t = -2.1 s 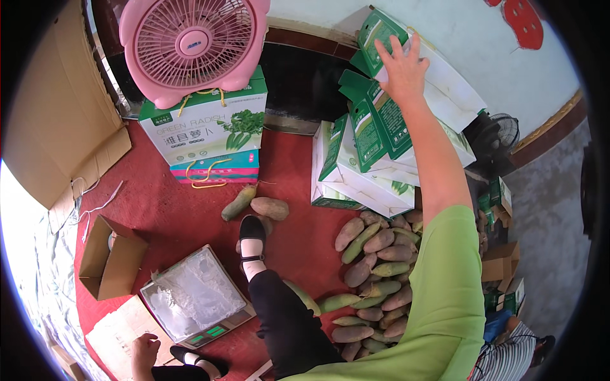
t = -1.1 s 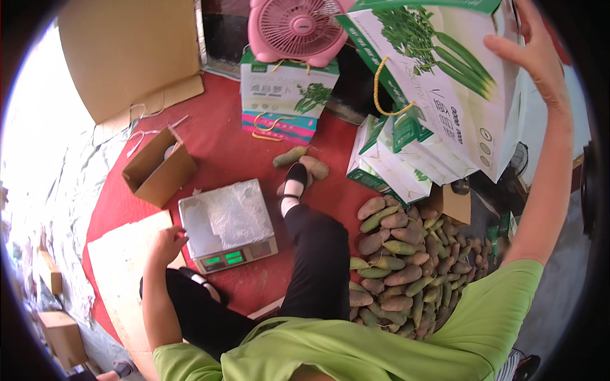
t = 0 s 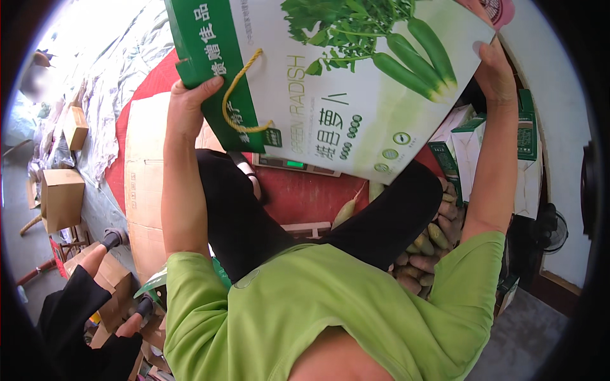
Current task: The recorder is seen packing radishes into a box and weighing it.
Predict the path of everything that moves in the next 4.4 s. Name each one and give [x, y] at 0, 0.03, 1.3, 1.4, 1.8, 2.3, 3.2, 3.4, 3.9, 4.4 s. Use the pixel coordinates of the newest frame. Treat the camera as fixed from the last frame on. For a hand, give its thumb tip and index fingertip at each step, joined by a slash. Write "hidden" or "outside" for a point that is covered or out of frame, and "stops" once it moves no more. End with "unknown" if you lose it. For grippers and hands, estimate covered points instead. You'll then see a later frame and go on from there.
green and white radish gift box with yellow handles: [329, 81] [332, 84] [338, 102] [346, 103] [338, 101] [339, 98] [325, 96] [321, 97] [320, 97] [335, 107]
long green radish: [378, 199] [378, 199] [378, 199] [378, 199] [378, 199] [397, 187] [455, 143] [421, 100] [303, 109] hidden
left hand: [218, 78]/[218, 66] [222, 78]/[222, 66] [262, 99]/[261, 95] [270, 101]/[267, 97] [250, 111]/[260, 87] [256, 111]/[255, 107] [254, 118]/[256, 114] [254, 117]/[255, 115] [258, 118]/[258, 116] [247, 116]/[248, 110]
right hand: [485, 48]/outside [484, 57]/[466, 2] [415, 178]/[419, 169] [411, 197]/[416, 188] [373, 221]/[381, 214] [365, 203]/[379, 197] [464, 168]/[470, 151] [447, 128]/[443, 98] [314, 120]/[308, 101] [413, 93]/[408, 70]

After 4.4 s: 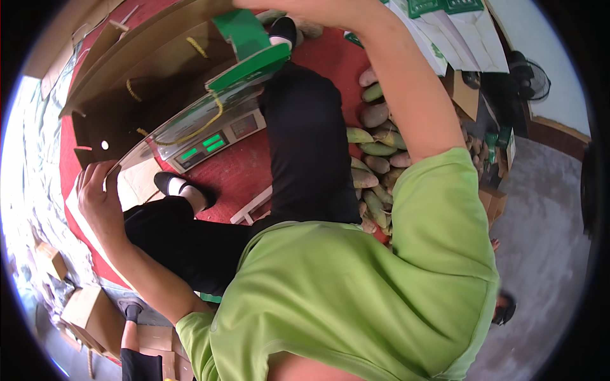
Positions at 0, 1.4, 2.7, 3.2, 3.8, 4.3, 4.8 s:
green and white radish gift box with yellow handles: [172, 90] [165, 89] [148, 103] [151, 94] [175, 89] [165, 89] [166, 81]
brownish dirt-covered radish: [362, 178] hidden [169, 89] hidden hidden hidden hidden
left hand: [114, 170]/[110, 164] [114, 167]/[106, 163] [133, 186]/[133, 173] [127, 175]/[126, 166] [82, 172]/[85, 160] [81, 176]/[82, 167] [104, 157]/[105, 157]
right hand: [243, 1]/outside [354, 178]/[355, 169] [189, 92]/[187, 64] [167, 84]/[162, 71] [352, 96]/[352, 88] [340, 139]/[339, 131] [323, 131]/[320, 123]

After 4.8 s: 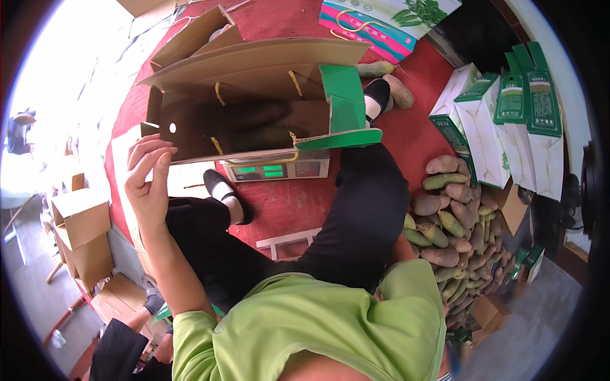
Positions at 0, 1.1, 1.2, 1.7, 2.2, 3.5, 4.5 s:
green and white radish gift box with yellow handles: [257, 110] [253, 110] [252, 109] [260, 108] [257, 124] [262, 117] [254, 111]
pale green radish with a thin root: hidden [445, 174] [457, 154] [263, 109] hidden hidden [286, 128]
long green radish: [391, 248] [391, 248] [391, 248] [391, 248] [391, 248] hidden [462, 128]
left hand: [171, 151]/[172, 151] [171, 147]/[172, 143] [171, 147]/[172, 143] [170, 150]/[171, 145] [157, 144]/[166, 139] [155, 136]/[166, 134] [178, 160]/[177, 162]
right hand: [376, 199]/[377, 190] [460, 183]/[469, 167] [483, 170]/[493, 151] [348, 79]/[349, 36] [422, 119]/[420, 104] [379, 246]/[380, 242] [526, 138]/[544, 101]

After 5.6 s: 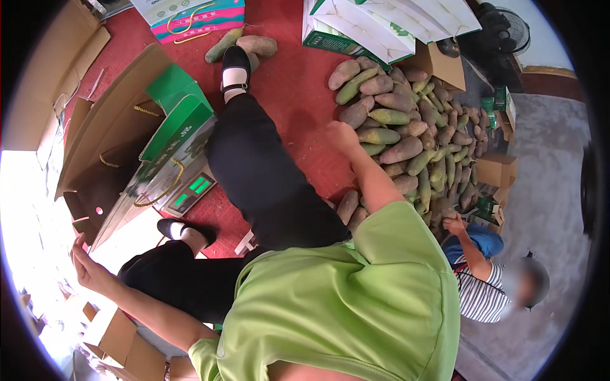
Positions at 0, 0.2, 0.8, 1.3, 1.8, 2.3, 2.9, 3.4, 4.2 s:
plump green radish with a root tail: [390, 117] [390, 117] [390, 117] [393, 121] [369, 82] [110, 84] [144, 140] stops
left hand: [75, 237]/[84, 228] [69, 247]/[75, 236] [77, 241]/[82, 232] [91, 230]/[86, 218] [99, 235]/[91, 218] [98, 231]/[92, 214] [92, 230]/[86, 217] [76, 239]/[75, 227] [73, 243]/[73, 232]
right hand: [331, 131]/[332, 129] [354, 131]/[360, 122] [366, 110]/[367, 103] [409, 114]/[409, 110] [415, 56]/[408, 49] unknown

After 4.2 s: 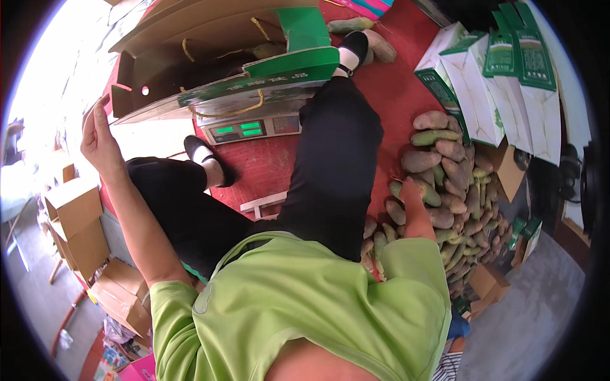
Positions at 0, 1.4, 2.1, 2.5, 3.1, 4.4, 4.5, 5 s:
plump green radish with dirt patches: [426, 192] [441, 133] [189, 52] hidden hidden hidden hidden hidden
left hand: [98, 107]/[104, 96] [128, 118]/[126, 85] [124, 103]/[120, 81] [115, 102]/[112, 88] [110, 100]/[110, 88] [107, 101]/[113, 86] [106, 102]/[112, 87] [99, 102]/[107, 87]
right hand: [406, 189]/[407, 184] [482, 134]/[472, 149] outside/[205, 20] [262, 3]/[267, 5] [410, 158]/[405, 164] [392, 224]/[404, 211] [393, 226]/[405, 211] [398, 240]/[396, 235]

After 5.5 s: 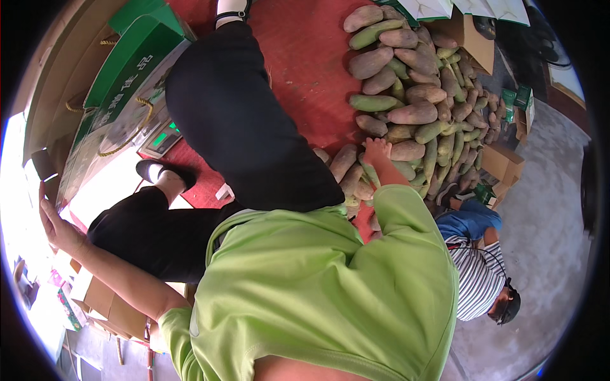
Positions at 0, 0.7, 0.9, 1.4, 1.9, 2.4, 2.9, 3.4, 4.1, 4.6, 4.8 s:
slender pale green radish: [370, 164] [375, 120] [380, 42] [102, 41] [116, 80] stops
left hand: [40, 201]/[41, 183] [51, 190]/[47, 177] [55, 191]/[48, 178] [57, 187]/[48, 174] [46, 194]/[42, 186] [45, 195]/[42, 186] [49, 196]/[43, 188] [57, 194]/[51, 180] [47, 200]/[47, 180] [52, 197]/[52, 181] [58, 189]/[58, 178]
right hand: [367, 152]/[370, 144] [371, 124]/[373, 104] [385, 52]/[389, 17] unknown

